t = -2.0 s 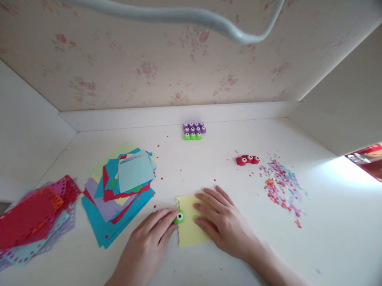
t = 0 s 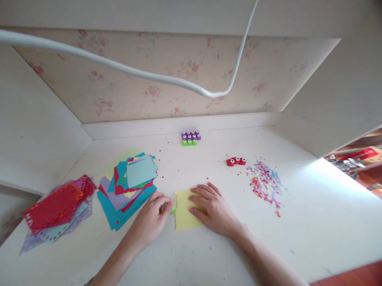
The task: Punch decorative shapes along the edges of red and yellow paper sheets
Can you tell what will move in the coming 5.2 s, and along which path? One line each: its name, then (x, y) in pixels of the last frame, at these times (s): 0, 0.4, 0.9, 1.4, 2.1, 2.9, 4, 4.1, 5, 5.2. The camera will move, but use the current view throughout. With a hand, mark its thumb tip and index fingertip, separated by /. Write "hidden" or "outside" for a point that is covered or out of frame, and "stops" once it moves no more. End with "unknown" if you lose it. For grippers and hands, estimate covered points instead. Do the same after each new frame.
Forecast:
yellow paper sheet: (189, 210) (189, 210) (189, 210) (189, 210) (189, 210) (189, 210) (195, 199) (195, 199) (191, 203) (189, 203)
green paper punch: (173, 209) (161, 208) (186, 205) (243, 153) stops
green paper punch: (195, 142) (195, 142) (195, 142) (195, 142) (195, 142) (176, 214) (173, 208) stops
left hand: (173, 202)/(173, 208) (161, 212)/(163, 204) (180, 212)/(178, 197) (168, 210)/(172, 202) (177, 223)/(182, 225) (172, 216)/(178, 203) (170, 212)/(171, 203) stops
right hand: (193, 209)/(189, 201) (194, 207)/(190, 199) (191, 207)/(185, 204) (243, 149)/(244, 151) (198, 147)/(196, 140) (173, 221)/(165, 203) (204, 187)/(205, 187) (203, 187)/(205, 187) (198, 190)/(199, 190) (197, 194)/(197, 185)

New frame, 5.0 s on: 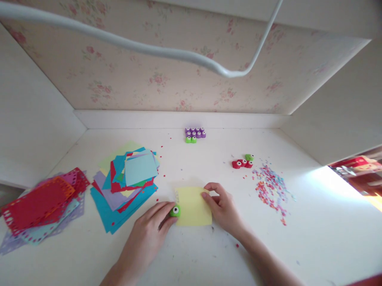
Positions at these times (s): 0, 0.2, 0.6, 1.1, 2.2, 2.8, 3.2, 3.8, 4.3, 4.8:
green paper punch: (175, 211) (176, 212) (176, 210) (176, 209) (176, 208) (178, 214) (176, 214) (159, 214) (192, 222) (245, 155)
left hand: (174, 216)/(176, 205) (174, 217)/(176, 205) (172, 215)/(174, 205) (172, 214)/(174, 205) (177, 208)/(180, 204) (176, 206)/(175, 212) (178, 208)/(176, 213) (159, 220)/(161, 207) (187, 224)/(188, 210) (183, 231)/(192, 228)
right hand: (204, 193)/(204, 192) (202, 197)/(202, 187) (196, 215)/(191, 201) (198, 215)/(193, 204) (197, 215)/(193, 205) (195, 219)/(191, 207) (195, 223)/(192, 210) (198, 221)/(192, 208) (200, 226)/(191, 223) (248, 152)/(245, 155)

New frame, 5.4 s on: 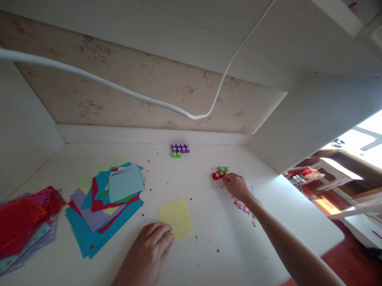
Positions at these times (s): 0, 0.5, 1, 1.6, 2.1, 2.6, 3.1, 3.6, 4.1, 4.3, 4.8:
yellow paper sheet: (176, 220) (176, 220) (176, 220) (176, 220) (176, 220) (176, 220) (183, 209) (182, 212) (180, 213) stops
green paper punch: (179, 155) (179, 155) (179, 155) (179, 155) (175, 183) (163, 225) (163, 220) (165, 222) stops
left hand: (168, 241)/(174, 243) (169, 239)/(176, 239) (168, 239)/(175, 240) (168, 248)/(180, 241) (166, 237)/(175, 227) (162, 228)/(165, 220) (161, 227)/(161, 216) (162, 228)/(165, 217) (165, 229)/(167, 215) (164, 229)/(165, 216) (163, 226)/(165, 217)
right hand: (226, 179)/(224, 184) (223, 183)/(220, 186) (218, 181)/(214, 184) (180, 159)/(179, 151) (177, 186)/(177, 174) (181, 207)/(182, 187) (190, 197)/(190, 197) (189, 197)/(188, 198) (187, 201)/(185, 198) (187, 205)/(187, 190) (185, 220)/(180, 208)

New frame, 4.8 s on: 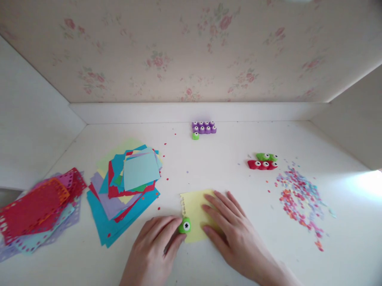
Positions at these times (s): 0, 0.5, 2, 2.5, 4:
green paper punch: (185, 226) (185, 226) (185, 223) (185, 222) (166, 243)
left hand: (180, 232)/(183, 220) (183, 234)/(181, 218) (185, 224)/(180, 219) (185, 219)/(180, 225) (161, 235)/(165, 230)
right hand: (209, 225)/(202, 208) (209, 227)/(201, 209) (209, 225)/(202, 207) (209, 226)/(203, 208) (173, 267)/(155, 263)

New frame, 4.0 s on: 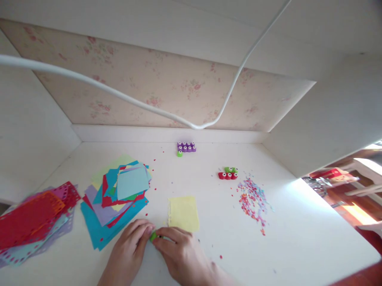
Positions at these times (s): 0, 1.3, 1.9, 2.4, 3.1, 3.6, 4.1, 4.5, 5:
yellow paper sheet: (183, 214) (183, 214) (183, 214) (183, 214) (185, 214) (186, 219) (186, 205) (183, 210) (183, 209)
green paper punch: (154, 236) (223, 169) stops
green paper punch: (180, 153) (180, 153) (179, 159) (160, 231) (159, 228) (161, 227) (161, 220) stops
left hand: (151, 229)/(153, 229) (154, 226)/(154, 224) (149, 228)/(153, 228) (158, 241)/(162, 216) (158, 234)/(160, 222) (159, 233)/(161, 221) (160, 227)/(160, 216) stops
right hand: (160, 248)/(146, 246) (195, 163)/(192, 158) (180, 161)/(179, 157) (165, 239)/(162, 223) (196, 214)/(194, 206) (193, 209)/(190, 208) (195, 210)/(188, 209) (186, 214)/(184, 212) (189, 212)/(187, 211)

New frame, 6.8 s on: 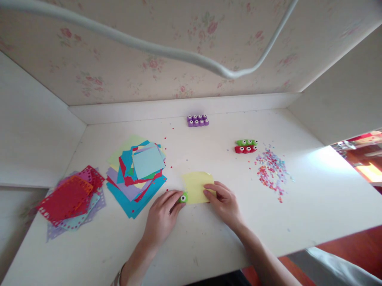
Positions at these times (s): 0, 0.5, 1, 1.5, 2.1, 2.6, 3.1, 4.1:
green paper punch: (183, 198) (183, 198) (184, 199) (185, 198) (185, 198) (184, 197) (184, 197) (173, 200)
left hand: (183, 203)/(183, 193) (181, 203)/(183, 193) (184, 204)/(184, 194) (181, 205)/(182, 195) (181, 204)/(183, 194) (183, 205)/(182, 191) (186, 196)/(187, 196) (171, 200)/(174, 195)

